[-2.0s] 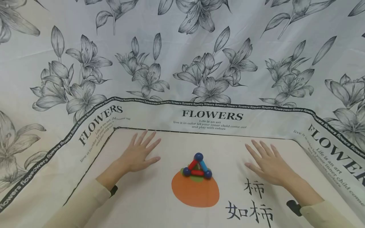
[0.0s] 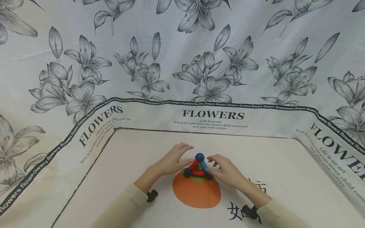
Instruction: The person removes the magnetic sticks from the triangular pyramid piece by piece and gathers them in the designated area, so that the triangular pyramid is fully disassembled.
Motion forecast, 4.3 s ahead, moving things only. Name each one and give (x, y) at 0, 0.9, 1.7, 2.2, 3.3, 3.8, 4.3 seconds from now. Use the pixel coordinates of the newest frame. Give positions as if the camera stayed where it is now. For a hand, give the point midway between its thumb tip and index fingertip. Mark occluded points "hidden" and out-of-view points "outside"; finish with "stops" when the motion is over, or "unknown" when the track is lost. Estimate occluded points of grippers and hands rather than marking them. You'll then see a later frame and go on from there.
dark blue magnetic ball: (200, 158) (200, 157) (180, 156) (176, 164) (176, 168) stops
dark blue magnetic ball: (188, 172) (188, 172) (190, 176) (193, 178) stops
dark blue magnetic ball: (209, 175) (209, 175) (210, 172) (211, 170) stops
red magnetic stick: (194, 165) (194, 165) (185, 166) (184, 171) (185, 174) stops
light blue magnetic stick: (204, 166) (204, 164) (215, 165) (220, 169) hidden hidden (225, 171)
left hand: (200, 154) (208, 157) (188, 156) (183, 164) (183, 169) stops
right hand: (212, 164) (207, 167) (217, 168) (222, 170) (211, 164) (196, 161) (188, 165)

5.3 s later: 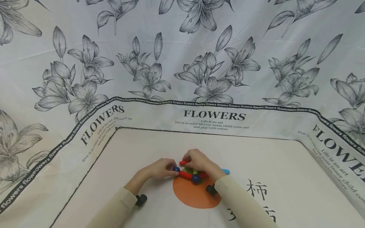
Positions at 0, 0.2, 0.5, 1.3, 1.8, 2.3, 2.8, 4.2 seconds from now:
dark blue magnetic ball: (176, 170) (176, 171) (176, 170) (176, 170) (173, 167) (175, 156) (181, 147) (181, 147)
left hand: (184, 171) (183, 171) (183, 172) (183, 172) (181, 169) (183, 157) (187, 148) (185, 160)
right hand: (189, 164) (188, 162) (189, 162) (189, 176) (190, 178) (190, 177) (190, 178) (202, 160)

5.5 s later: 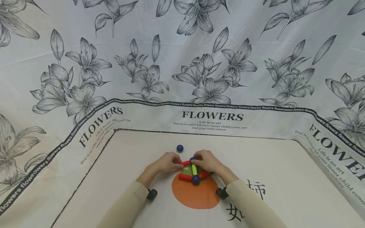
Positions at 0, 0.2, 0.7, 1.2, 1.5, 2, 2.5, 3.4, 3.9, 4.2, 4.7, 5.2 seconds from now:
red magnetic stick: (185, 177) (185, 177) (185, 177) (185, 177) (185, 177) (185, 177) (185, 177) (185, 177) (185, 178) (186, 177) (186, 178) (179, 171)
red magnetic stick: (185, 163) (185, 163) (180, 161) (164, 154) (156, 152) stops
left hand: (188, 166) (189, 166) (184, 164) (168, 157) (161, 154) (158, 154) (157, 154) (183, 171) (193, 179) (193, 179) (191, 178) (185, 174)
right hand: (197, 160) (197, 160) (197, 160) (197, 160) (197, 160) (197, 160) (199, 159) (200, 174) (199, 179) stops

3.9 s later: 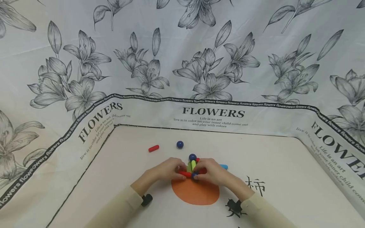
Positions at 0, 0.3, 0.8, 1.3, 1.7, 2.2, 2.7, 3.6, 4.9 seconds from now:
red magnetic stick: (185, 174) (185, 174) (186, 174) (179, 168) (159, 163) (145, 159) (146, 159) hidden (145, 160)
left hand: (193, 175) (193, 176) (191, 174) (185, 171) (166, 165) (152, 161) (152, 161) (167, 158) (198, 175)

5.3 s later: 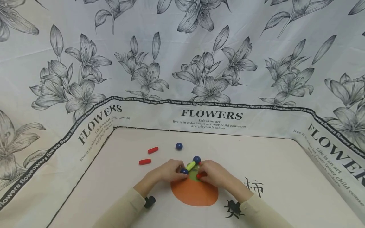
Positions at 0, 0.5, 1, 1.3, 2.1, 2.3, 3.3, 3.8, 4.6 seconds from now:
dark blue magnetic ball: (185, 172) (182, 167) (182, 167) (182, 167) (182, 167) (182, 168) (172, 149) stops
left hand: (192, 174) (190, 169) (190, 168) (190, 169) (190, 169) (190, 170) (180, 151) (179, 150) (194, 164)
right hand: (204, 177) (205, 178) (201, 162) (198, 161) (195, 164) (195, 165) (196, 164) (198, 161) (204, 159)

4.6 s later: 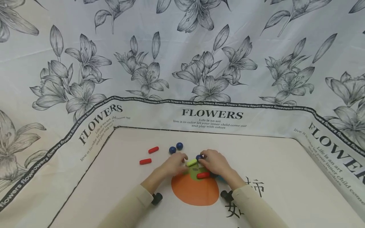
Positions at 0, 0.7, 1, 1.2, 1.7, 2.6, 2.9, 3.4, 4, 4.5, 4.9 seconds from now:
dark blue magnetic ball: (199, 158) (199, 158) (198, 158) (198, 158) (198, 158) (198, 158) (198, 158) (198, 158) (199, 159) (194, 166) (193, 166)
yellow-green magnetic stick: (192, 163) (191, 163) (191, 163) (191, 163) (190, 165) (151, 150) (144, 148) (141, 149) stops
left hand: (194, 164) (196, 165) (196, 165) (196, 165) (194, 167) (156, 154) (148, 151) (146, 152) (152, 148) (192, 165) (201, 167)
right hand: (205, 158) (204, 158) (204, 158) (203, 159) (203, 158) (203, 159) (203, 158) (203, 159) (207, 164) (205, 168) (206, 171)

